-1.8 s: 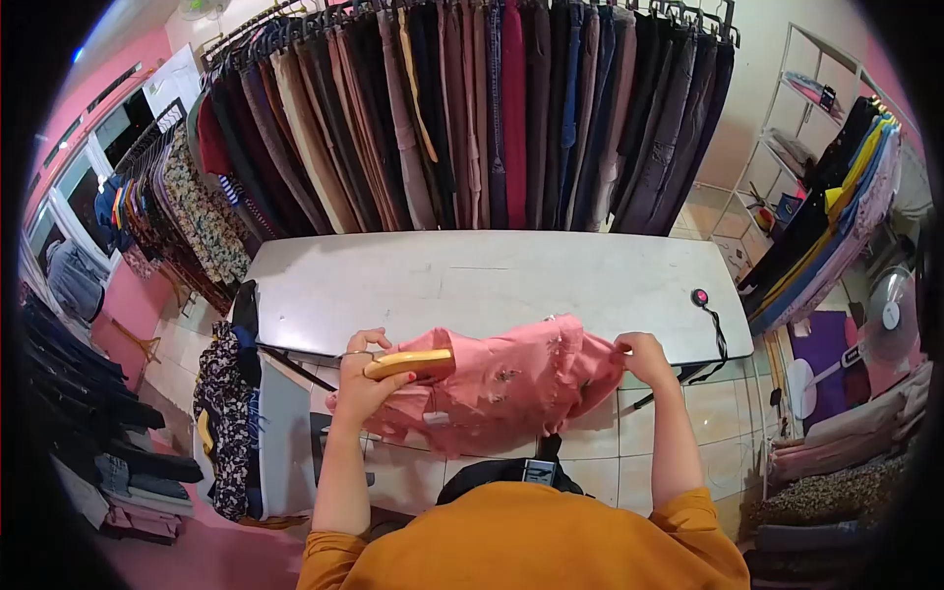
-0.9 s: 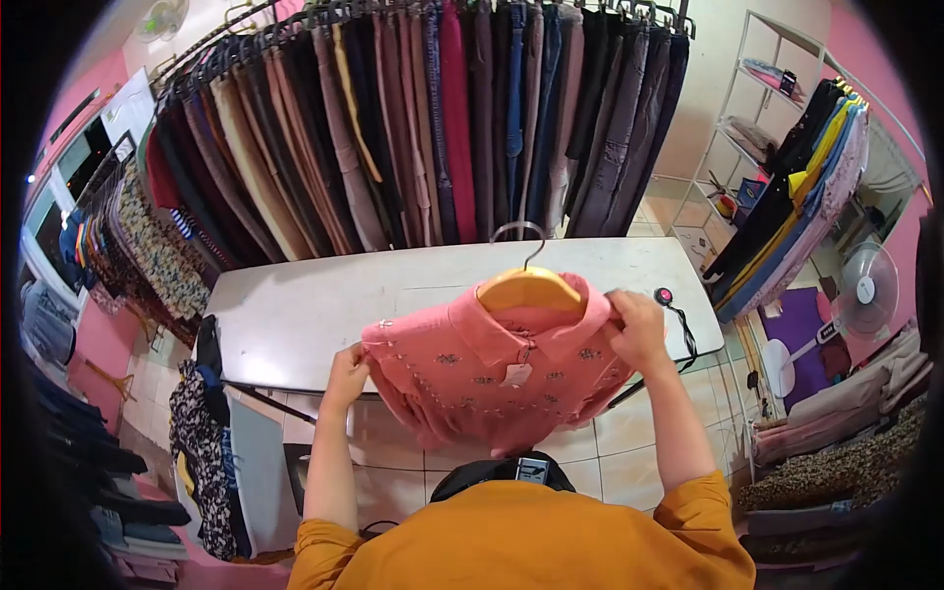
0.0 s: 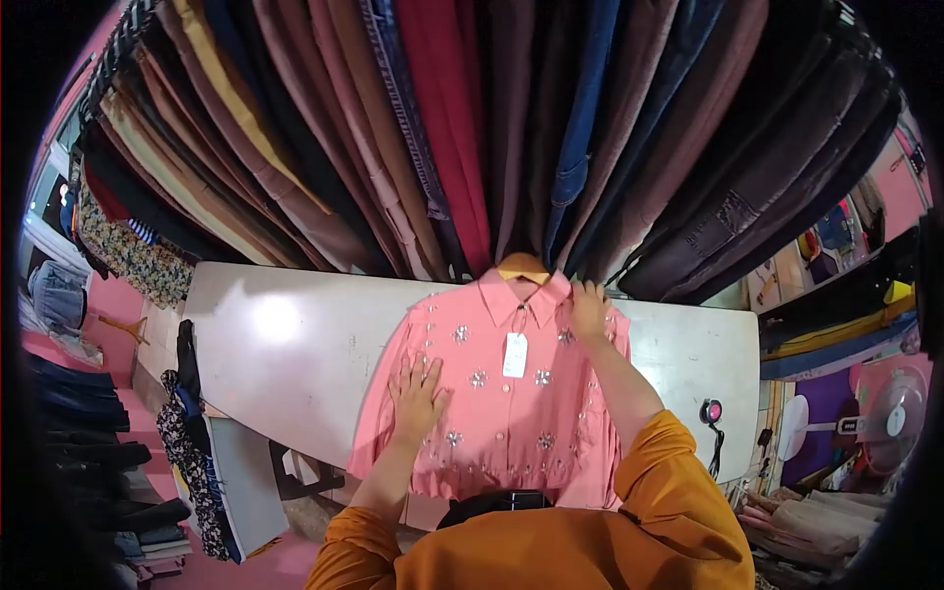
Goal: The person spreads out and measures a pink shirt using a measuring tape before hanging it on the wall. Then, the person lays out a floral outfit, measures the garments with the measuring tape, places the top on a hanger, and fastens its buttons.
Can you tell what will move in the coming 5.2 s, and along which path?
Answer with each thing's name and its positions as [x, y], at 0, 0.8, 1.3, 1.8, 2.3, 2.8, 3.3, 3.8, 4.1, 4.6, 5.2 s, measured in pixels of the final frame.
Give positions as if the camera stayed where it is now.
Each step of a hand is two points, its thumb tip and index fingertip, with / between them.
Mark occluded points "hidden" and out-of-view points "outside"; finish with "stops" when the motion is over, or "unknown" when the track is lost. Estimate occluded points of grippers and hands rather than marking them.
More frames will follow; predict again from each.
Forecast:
pink embellished shirt on wooden hanger: [499, 401] [489, 390] [488, 398] [476, 389] [462, 382] [475, 387] [474, 385] [483, 386] [485, 387] [471, 381] [474, 382]
black and pink measuring tape with strap: [711, 412] [711, 412] [711, 412] [711, 412] [711, 412] [711, 412] [711, 412] [711, 412] [711, 412] [711, 412] [753, 383]
left hand: [448, 394]/[437, 363] [408, 403]/[391, 376] [388, 425]/[372, 398] [593, 434]/[609, 411] [613, 416]/[625, 402] [636, 399]/[645, 387] [635, 396]/[640, 387] [615, 417]/[619, 410] [618, 417]/[625, 410] [637, 425]/[640, 409] [645, 427]/[648, 389]
right hand: [567, 299]/[573, 287] [626, 470]/[638, 462] [693, 448]/[691, 448] [689, 448]/[706, 427] [678, 480]/[694, 450] [746, 446]/[749, 445] [731, 451]/[732, 442] [729, 463]/[734, 454] [732, 424]/[734, 415] [744, 441]/[748, 439] [747, 385]/[757, 374]

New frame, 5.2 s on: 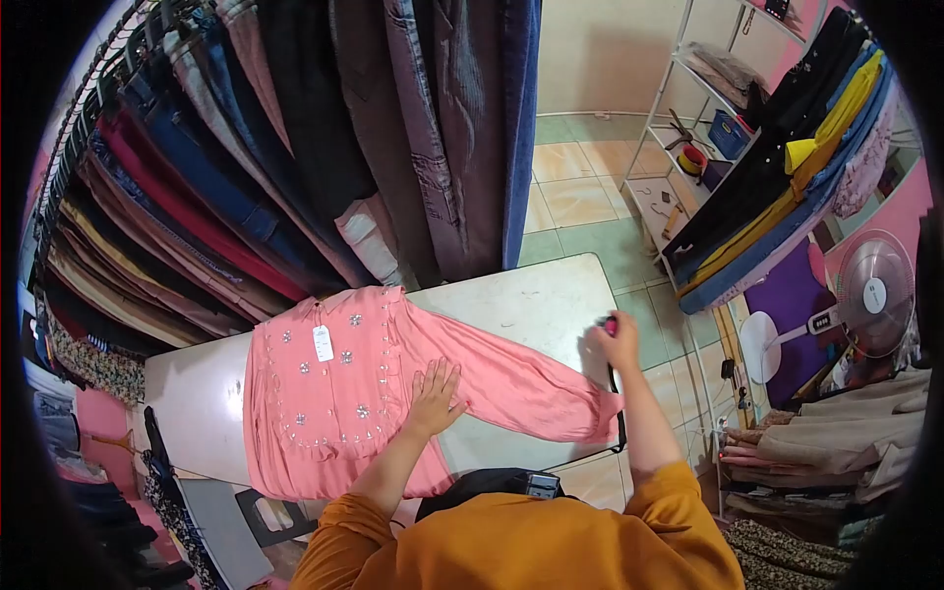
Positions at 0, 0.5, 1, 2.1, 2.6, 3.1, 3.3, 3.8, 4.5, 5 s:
black and pink measuring tape with strap: [609, 326] [746, 417] [556, 409] [649, 424] [648, 421] [641, 416] [564, 419] [371, 410] [374, 399] [370, 402]
left hand: [467, 404]/[455, 366] [491, 402]/[482, 363] [527, 411]/[534, 402] [384, 295]/[378, 300] [384, 297]/[379, 302] [387, 307]/[386, 308] [413, 389]/[415, 383] [254, 467]/[242, 463] [204, 435]/[205, 434] [205, 464]/[203, 455]
right hand: [598, 331]/[611, 314] [754, 419]/[743, 402] [539, 426]/[554, 398] [634, 418]/[643, 421] [630, 415]/[642, 421] [631, 412]/[632, 417] [551, 418]/[552, 410] [362, 416]/[368, 399] [361, 405]/[375, 392] [359, 406]/[372, 393]

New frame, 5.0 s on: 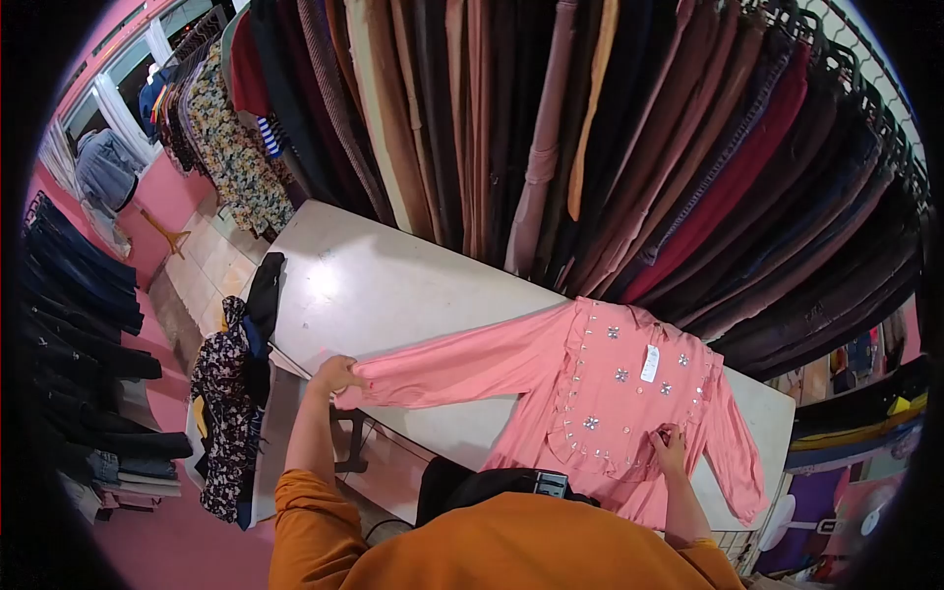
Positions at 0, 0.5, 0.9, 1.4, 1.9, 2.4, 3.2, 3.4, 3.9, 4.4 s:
black and pink measuring tape with strap: [664, 437] [580, 408] [462, 400] [591, 328] [586, 321] [590, 324] [715, 475] [722, 473] [715, 447] [713, 445]
left hand: [361, 388]/[356, 372] [416, 387]/[416, 375] [436, 400]/[442, 398] [336, 367]/[335, 368] [338, 368]/[337, 369] [337, 368]/[335, 370] [504, 378]/[503, 377] [524, 379]/[523, 378] stops
right hand: [653, 436]/[663, 428] [560, 407]/[569, 400] [448, 406]/[456, 395] [575, 329]/[592, 321] [569, 326]/[584, 323] [574, 328]/[583, 325] [703, 463]/[707, 465] [709, 461]/[714, 463] [705, 440]/[707, 443] [702, 440]/[707, 442]

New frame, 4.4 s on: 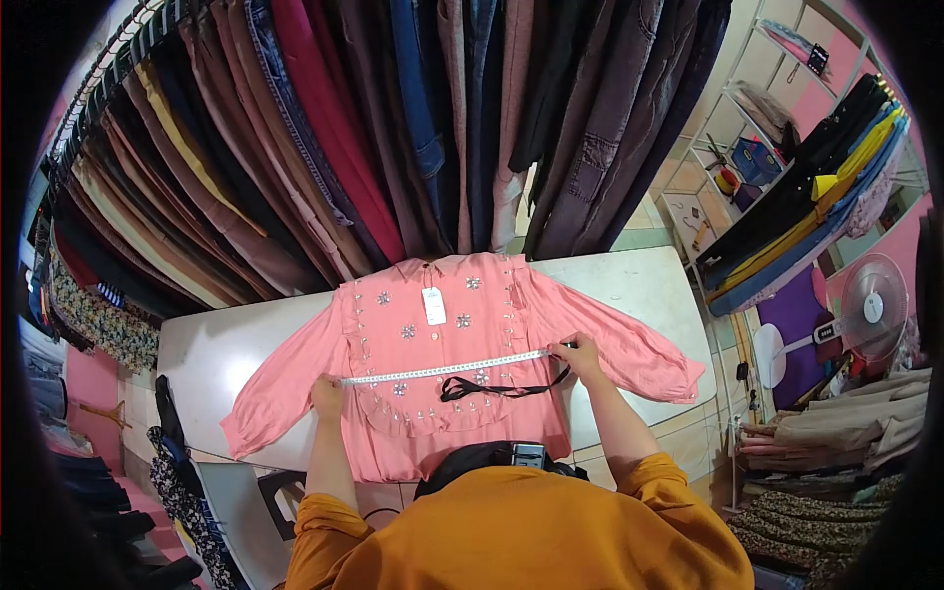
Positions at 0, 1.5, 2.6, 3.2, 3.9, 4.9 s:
pink embellished shirt on wooden hanger: [443, 376] [412, 383] [398, 402] [478, 379] [466, 368] [471, 365]
black and pink measuring tape with strap: [568, 347] [517, 345] [500, 339] [643, 359] [593, 339] [571, 368]
left hand: [335, 381]/[334, 384] [353, 428]/[314, 424] [309, 405]/[284, 402] [444, 308]/[420, 284] [345, 363]/[323, 348] [284, 385]/[282, 387]
right hand: [550, 348]/[563, 346] [495, 353]/[519, 353] [489, 347]/[499, 330] [639, 352]/[648, 348] [578, 337]/[585, 329] [572, 364]/[582, 358]

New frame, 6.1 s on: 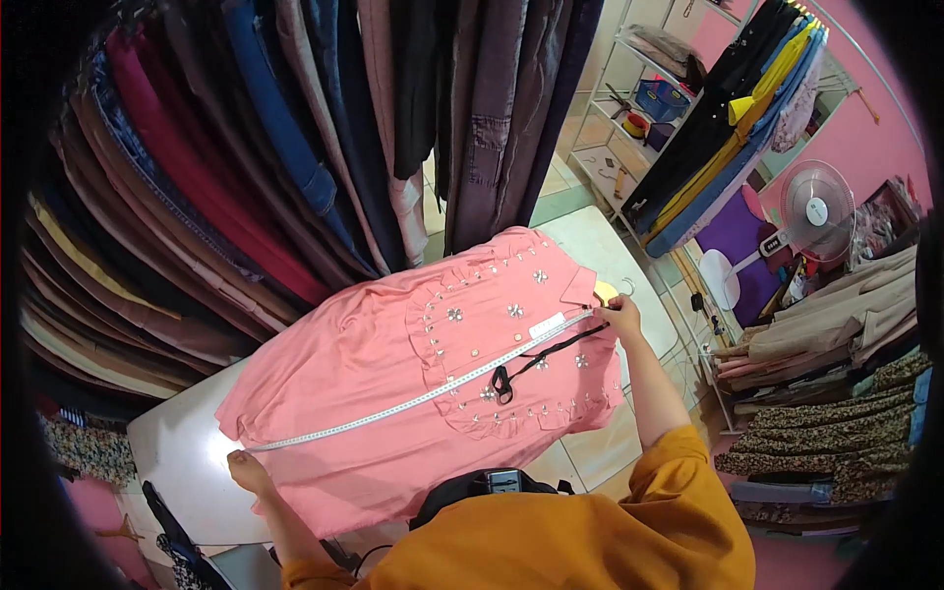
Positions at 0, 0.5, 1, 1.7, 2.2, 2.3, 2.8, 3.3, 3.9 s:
pink embellished shirt on wooden hanger: [428, 376] [417, 370] [402, 377] [358, 403] [391, 383] [411, 382] [532, 533] outside hidden
black and pink measuring tape with strap: [609, 305] [608, 327] [727, 249] [607, 303] stops
left hand: [243, 455]/[245, 455] [411, 381]/[404, 367] [344, 413]/[340, 403] [306, 450]/[296, 447] [317, 430]/[308, 422] [320, 409]/[310, 391] outside unknown
right hand: [596, 313]/[610, 305] [593, 343]/[606, 322] [720, 248]/[734, 238] [506, 384]/[526, 369] [551, 408]/[569, 374] [579, 439]/[607, 407] outside unknown

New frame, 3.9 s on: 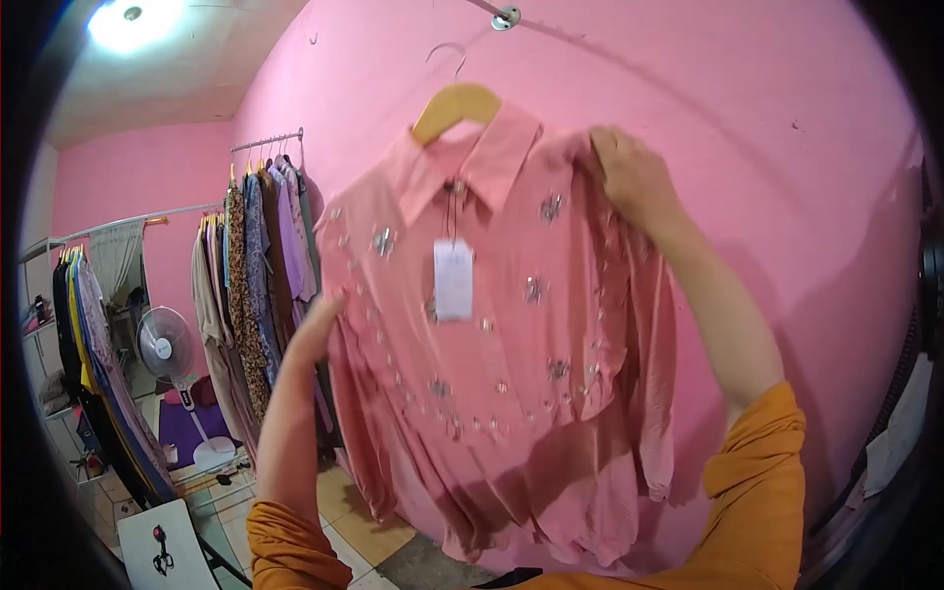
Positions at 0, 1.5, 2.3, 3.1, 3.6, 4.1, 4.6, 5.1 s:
pink embellished shirt on wooden hanger: [494, 361] [523, 322] [523, 322] hidden hidden hidden hidden hidden
left hand: [346, 291]/[359, 284] [390, 571]/[345, 555] outside unknown
right hand: [593, 156]/[596, 139] [505, 552]/[491, 538] outside outside outside unknown

